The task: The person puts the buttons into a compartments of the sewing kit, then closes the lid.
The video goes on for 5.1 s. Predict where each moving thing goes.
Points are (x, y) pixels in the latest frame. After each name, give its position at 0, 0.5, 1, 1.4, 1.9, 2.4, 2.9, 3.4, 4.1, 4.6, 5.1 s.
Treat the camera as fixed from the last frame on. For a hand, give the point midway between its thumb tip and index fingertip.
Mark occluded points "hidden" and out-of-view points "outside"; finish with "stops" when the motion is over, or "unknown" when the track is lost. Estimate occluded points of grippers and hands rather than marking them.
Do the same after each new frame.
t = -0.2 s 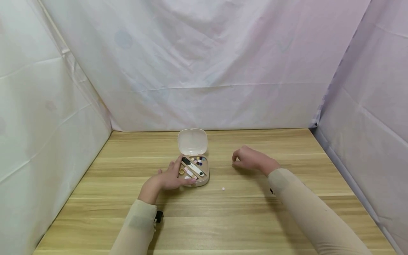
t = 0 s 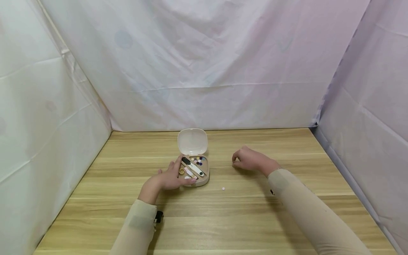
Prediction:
small green button: hidden (233, 164) (233, 164) (233, 164) (233, 162) (231, 159) (222, 157) (208, 157) (201, 159) stops
right hand: (233, 165) (233, 166) (234, 167) (235, 167) (235, 164) (232, 162) (223, 159) (208, 159) (201, 162) stops

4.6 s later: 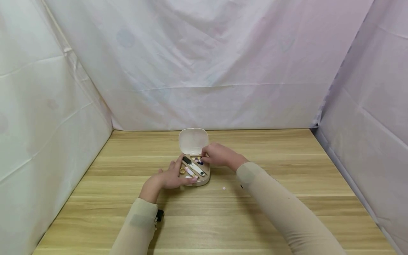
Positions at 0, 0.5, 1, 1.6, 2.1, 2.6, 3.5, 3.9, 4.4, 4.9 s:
right hand: (202, 161) (203, 159) (203, 162) (206, 160) (211, 160) (222, 177) (227, 195) (231, 195) (227, 193) (225, 189)

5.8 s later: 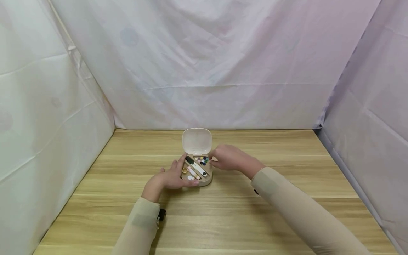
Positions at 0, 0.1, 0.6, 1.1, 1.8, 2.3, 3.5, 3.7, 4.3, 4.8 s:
white sewing kit case with hinged lid: (197, 164) (197, 164) (197, 164) (197, 164) (197, 164) (197, 164) (216, 170) (219, 172) stops
small white button: (210, 161) (208, 160) (207, 162) (206, 163) (220, 168) (231, 171) stops
right hand: (211, 164) (210, 164) (208, 166) (208, 166) (207, 169) (205, 171) (225, 176) (229, 178) stops

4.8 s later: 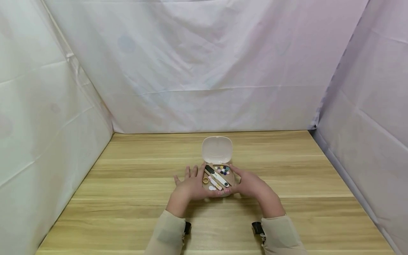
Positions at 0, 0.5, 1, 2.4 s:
right hand: (227, 178) (227, 178) (227, 179) (230, 140)

